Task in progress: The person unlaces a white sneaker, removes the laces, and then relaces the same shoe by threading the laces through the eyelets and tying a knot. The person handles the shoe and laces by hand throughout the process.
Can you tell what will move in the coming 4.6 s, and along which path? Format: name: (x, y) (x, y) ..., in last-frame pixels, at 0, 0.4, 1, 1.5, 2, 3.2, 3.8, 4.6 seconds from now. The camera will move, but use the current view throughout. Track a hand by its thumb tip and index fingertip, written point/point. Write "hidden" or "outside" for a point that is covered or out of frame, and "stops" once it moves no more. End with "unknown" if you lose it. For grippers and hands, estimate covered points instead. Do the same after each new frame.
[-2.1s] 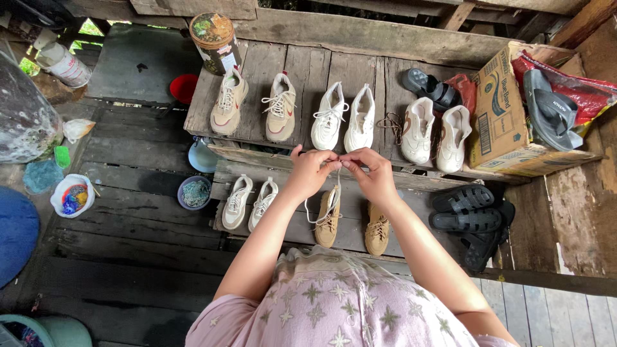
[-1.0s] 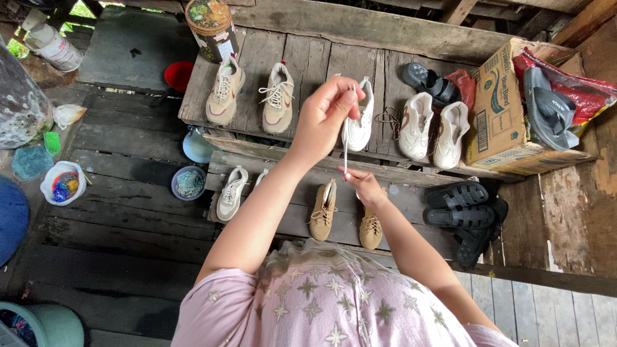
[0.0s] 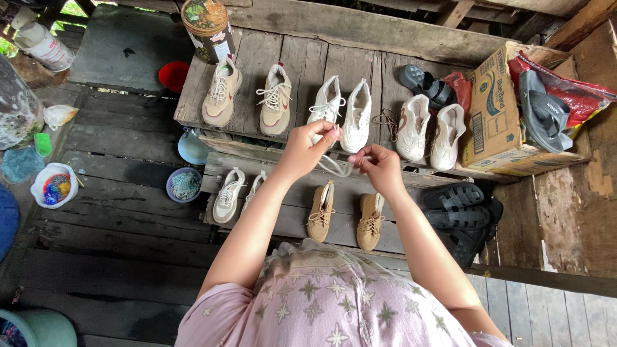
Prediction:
loose white shoelace: (335, 166) (340, 165) (355, 156) (352, 164) (337, 155) (370, 159) (375, 141) (363, 133)
left hand: (337, 133)/(338, 133) (345, 143)/(345, 140) (352, 146)/(356, 134) (355, 137)/(353, 128) (319, 108)/(328, 109) (361, 150)/(371, 155) (367, 148)/(352, 131) (355, 155)/(342, 123)
right hand: (352, 159)/(356, 159) (359, 150)/(353, 146) (359, 141)/(351, 141) (363, 143)/(347, 140) (352, 169)/(344, 168) (363, 166)/(363, 159) (371, 140)/(366, 138) (359, 138)/(355, 136)

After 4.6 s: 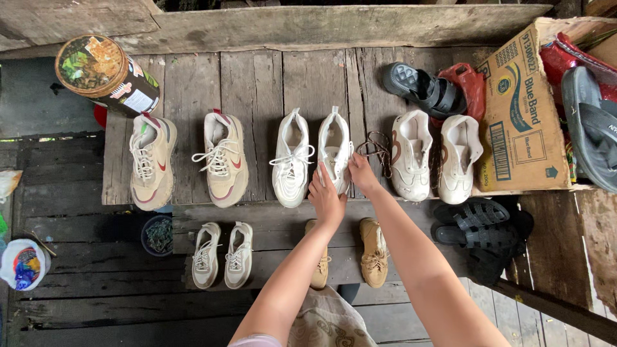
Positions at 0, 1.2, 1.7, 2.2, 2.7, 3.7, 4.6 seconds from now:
loose white shoelace: (351, 154) (354, 181) stops
white sneaker with laces: (291, 159) (289, 154) (271, 223) (212, 329) (200, 330) (310, 346) outside
left hand: (343, 196)/(318, 163) (305, 191)/(272, 170) (278, 234)/(275, 205) (227, 304)/(217, 262) (200, 292)/(218, 280) (297, 301)/(290, 271) (388, 340)/(372, 306)
right hand: (348, 160)/(343, 155) (339, 174)/(335, 149) (301, 184)/(299, 154) (268, 259)/(276, 247) (275, 251)/(290, 240) (349, 256)/(363, 251) (389, 290)/(395, 282)

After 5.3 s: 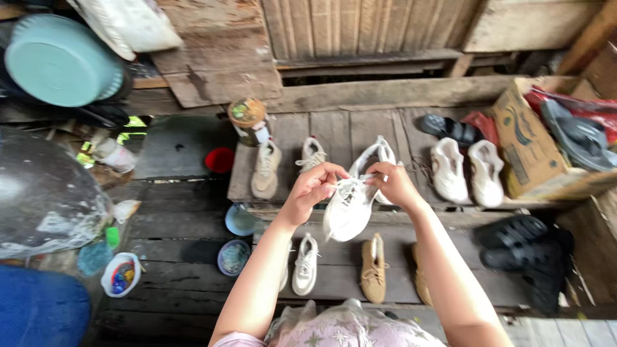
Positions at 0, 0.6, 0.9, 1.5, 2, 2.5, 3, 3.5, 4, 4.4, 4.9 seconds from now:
white sneaker with laces: (353, 196) (338, 171) (348, 180) (379, 181) (358, 175) (343, 168) (350, 167) (368, 175) (372, 187) (387, 197) (398, 197)
left hand: (331, 187)/(345, 178) (300, 183)/(289, 161) (335, 156)/(325, 146) (370, 151)/(369, 154) (349, 143)/(351, 149) (332, 139)/(337, 145) (339, 140)/(341, 147) (356, 150)/(357, 157) (365, 156)/(363, 163) (371, 163)/(365, 167) (388, 167)/(385, 161)
right hand: (370, 182)/(369, 172) (349, 157)/(348, 150) (359, 164)/(354, 154) (390, 168)/(382, 160) (367, 166)/(366, 154) (355, 154)/(355, 151) (419, 137)/(416, 154) (396, 160)/(391, 147) (390, 172)/(382, 169) (394, 174)/(393, 174) (402, 170)/(404, 172)

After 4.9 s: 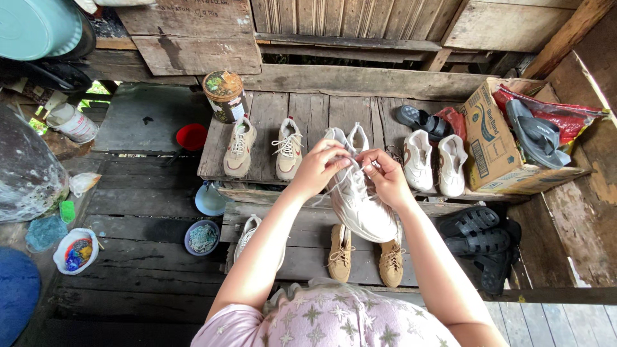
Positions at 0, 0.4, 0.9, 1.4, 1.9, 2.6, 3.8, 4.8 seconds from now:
white sneaker with laces: (357, 193) (354, 189) (348, 194) (339, 192) (344, 193) (353, 197) (341, 193) (338, 192)
left hand: (349, 162)/(347, 156) (341, 155)/(336, 153) (339, 171)/(338, 168) (319, 177)/(322, 175) (332, 173)/(328, 172) (334, 173)/(331, 170) (330, 172)/(327, 170) (326, 171)/(323, 171)
right hand: (364, 166)/(365, 168) (363, 167)/(364, 169) (355, 181)/(354, 177) (345, 190)/(345, 185) (365, 171)/(366, 178) (382, 172)/(380, 176) (352, 183)/(351, 169) (387, 178)/(388, 164)

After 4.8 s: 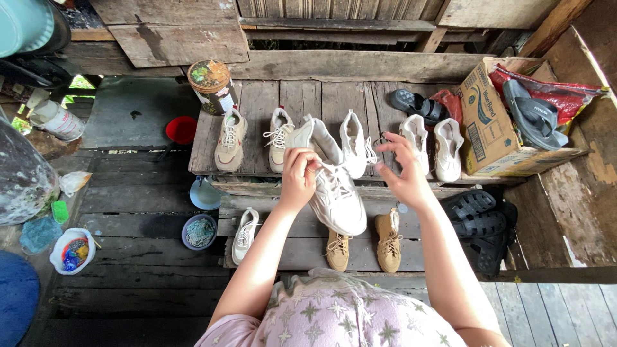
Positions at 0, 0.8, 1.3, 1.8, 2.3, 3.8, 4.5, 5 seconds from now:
white sneaker with laces: (332, 181) (335, 179) (324, 187) (341, 184) (346, 184) (339, 182) (344, 178) (341, 184)
left hand: (318, 161)/(315, 161) (319, 164)/(317, 163) (315, 162)/(312, 163) (320, 170)/(315, 167) (340, 175)/(337, 162) (340, 163)/(332, 154) (318, 171)/(326, 170) (346, 178)/(345, 171)
right hand: (380, 165)/(381, 151) (396, 141)/(397, 139) (362, 156)/(365, 153) (358, 156)/(358, 159) (362, 159)/(357, 162) (354, 161)/(351, 166) (358, 164)/(356, 169) (353, 166)/(352, 175)

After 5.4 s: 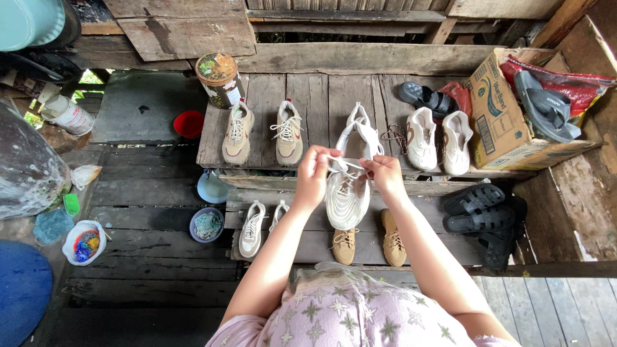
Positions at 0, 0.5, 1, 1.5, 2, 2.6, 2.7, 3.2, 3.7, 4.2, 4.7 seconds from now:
white sneaker with laces: (350, 176) (350, 181) (360, 179) (354, 184) (344, 181) (340, 180) (340, 178) (337, 177) stops
left hand: (326, 154)/(332, 157) (357, 176)/(352, 175) (311, 149)/(319, 155) (345, 167)/(335, 174) (329, 166)/(327, 175) (320, 163)/(322, 171) stops
right hand: (364, 160)/(361, 166) (361, 162)/(360, 170) (373, 162)/(372, 170) (362, 166)/(365, 177) (342, 181)/(344, 170) (349, 182)/(350, 181) (346, 181)/(348, 176) (363, 162)/(364, 161) (337, 178)/(338, 174) (353, 169)/(358, 154) (356, 164)/(360, 162)

